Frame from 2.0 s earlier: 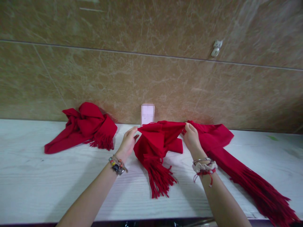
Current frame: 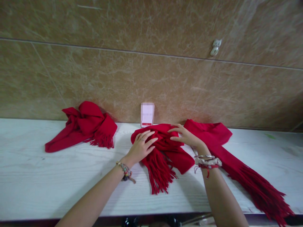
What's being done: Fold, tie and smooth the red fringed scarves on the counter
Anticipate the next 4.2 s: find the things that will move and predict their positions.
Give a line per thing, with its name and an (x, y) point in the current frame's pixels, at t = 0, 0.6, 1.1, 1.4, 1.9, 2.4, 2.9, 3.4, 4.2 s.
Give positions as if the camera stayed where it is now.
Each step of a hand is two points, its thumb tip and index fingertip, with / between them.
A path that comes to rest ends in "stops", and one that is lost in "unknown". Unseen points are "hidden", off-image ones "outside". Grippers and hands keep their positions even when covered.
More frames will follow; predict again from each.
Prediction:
red fringed scarf: (160, 149) (154, 142) (156, 152) (155, 152) (157, 149) (157, 148) (150, 144) (152, 148) (151, 145)
left hand: (153, 145)/(157, 139) (125, 125)/(127, 126) (136, 134)/(141, 128) (146, 139)/(150, 137) (153, 147)/(155, 142) (151, 141)/(154, 141) (119, 126)/(122, 123) (139, 142)/(146, 137) (128, 127)/(131, 127)
right hand: (170, 138)/(167, 133) (182, 123)/(179, 124) (176, 132)/(169, 130) (168, 142)/(164, 138) (172, 130)/(170, 130) (171, 130)/(169, 131) (176, 132)/(174, 132) (168, 139)/(163, 136) (181, 132)/(176, 131)

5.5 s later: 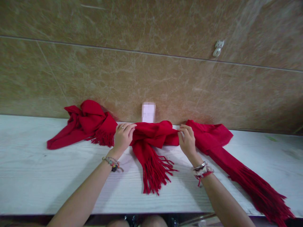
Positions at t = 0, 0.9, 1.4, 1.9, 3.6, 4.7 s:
red fringed scarf: (151, 144) (151, 147) (155, 145) (156, 149) (153, 138) (150, 148)
left hand: (133, 128)/(136, 127) (142, 139)/(146, 135) (134, 128)/(134, 120) (143, 140)/(147, 138) (117, 120)/(119, 122) (141, 138)/(146, 135)
right hand: (180, 132)/(176, 131) (166, 143)/(164, 140) (184, 130)/(182, 132) (174, 138)/(169, 135) unknown

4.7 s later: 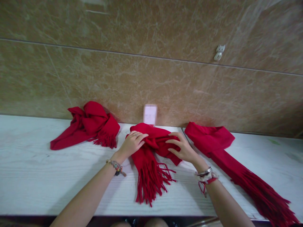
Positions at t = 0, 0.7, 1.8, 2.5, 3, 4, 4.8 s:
red fringed scarf: (152, 150) (151, 150) (152, 141) (155, 142) (151, 137) (154, 137) (154, 137)
left hand: (144, 140)/(148, 136) (135, 127)/(134, 123) (134, 137)/(136, 125) (149, 137)/(151, 139) (122, 129)/(126, 130) (146, 140)/(142, 141) (145, 136)/(146, 139)
right hand: (169, 147)/(166, 144) (186, 132)/(184, 134) (174, 140)/(168, 139) (175, 137)/(171, 139) (187, 134)/(185, 135) (173, 139)/(171, 140) (176, 137)/(174, 137)

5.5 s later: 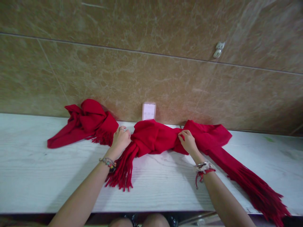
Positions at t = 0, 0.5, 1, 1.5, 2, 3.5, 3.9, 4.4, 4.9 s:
red fringed scarf: (150, 139) (151, 139) (150, 136) (152, 143) (154, 148) (158, 145) (155, 138) (155, 143) (156, 146)
left hand: (128, 134)/(129, 137) (143, 141)/(139, 141) (140, 134)/(138, 136) (131, 132)/(131, 134) (145, 154)/(149, 146) (157, 147)/(157, 149) (131, 125)/(131, 128) (136, 134)/(140, 134) (145, 144)/(146, 146)
right hand: (180, 134)/(178, 136) (163, 152)/(161, 145) (171, 138)/(169, 140) (178, 135)/(175, 136) (172, 143)/(169, 144) (173, 134)/(173, 137) (183, 130)/(182, 133) (178, 140)/(169, 139) (162, 150)/(162, 146)

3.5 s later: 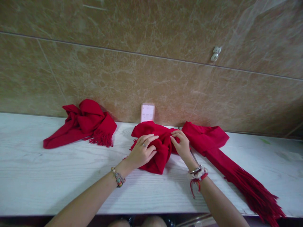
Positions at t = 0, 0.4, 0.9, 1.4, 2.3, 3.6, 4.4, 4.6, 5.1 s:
red fringed scarf: (156, 146) (153, 139) (152, 144) (154, 147) (154, 143) (148, 149) (148, 145) (147, 141) (143, 145)
left hand: (155, 148)/(155, 150) (129, 126)/(129, 129) (135, 135)/(138, 135) (143, 145)/(144, 147) (132, 128)/(134, 130) (139, 139)/(146, 137) (130, 137)/(134, 131) (115, 126)/(119, 122) (124, 131)/(131, 123)
right hand: (171, 136)/(171, 139) (181, 131)/(180, 134) (176, 141)/(167, 140) (160, 152)/(159, 147) (179, 136)/(176, 136) (167, 139)/(165, 136) (174, 136)/(178, 131) (174, 139)/(174, 139) (164, 141)/(165, 133)

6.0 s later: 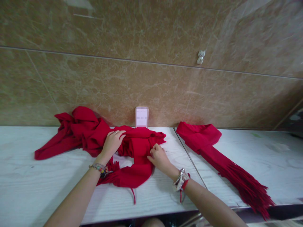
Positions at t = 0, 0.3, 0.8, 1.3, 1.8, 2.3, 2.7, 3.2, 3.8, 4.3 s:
red fringed scarf: (134, 148) (127, 134) (125, 141) (122, 142) (123, 146) (123, 148) (123, 142) (118, 142) (112, 143) (113, 142)
left hand: (123, 134)/(126, 132) (98, 126)/(101, 124) (108, 129)/(109, 123) (88, 129)/(88, 121) (110, 135)/(113, 131) (120, 135)/(124, 125) (106, 130)/(106, 121) (78, 126)/(87, 122) (138, 152)/(140, 154) (140, 152)/(141, 155)
right hand: (148, 157)/(150, 156) (172, 140)/(170, 140) (173, 143)/(166, 142) (166, 144)/(163, 144) (159, 152)/(157, 149) (157, 154)/(154, 149) (162, 143)/(159, 142) (158, 150)/(157, 153) (156, 150)/(155, 149) (155, 151)/(155, 152)

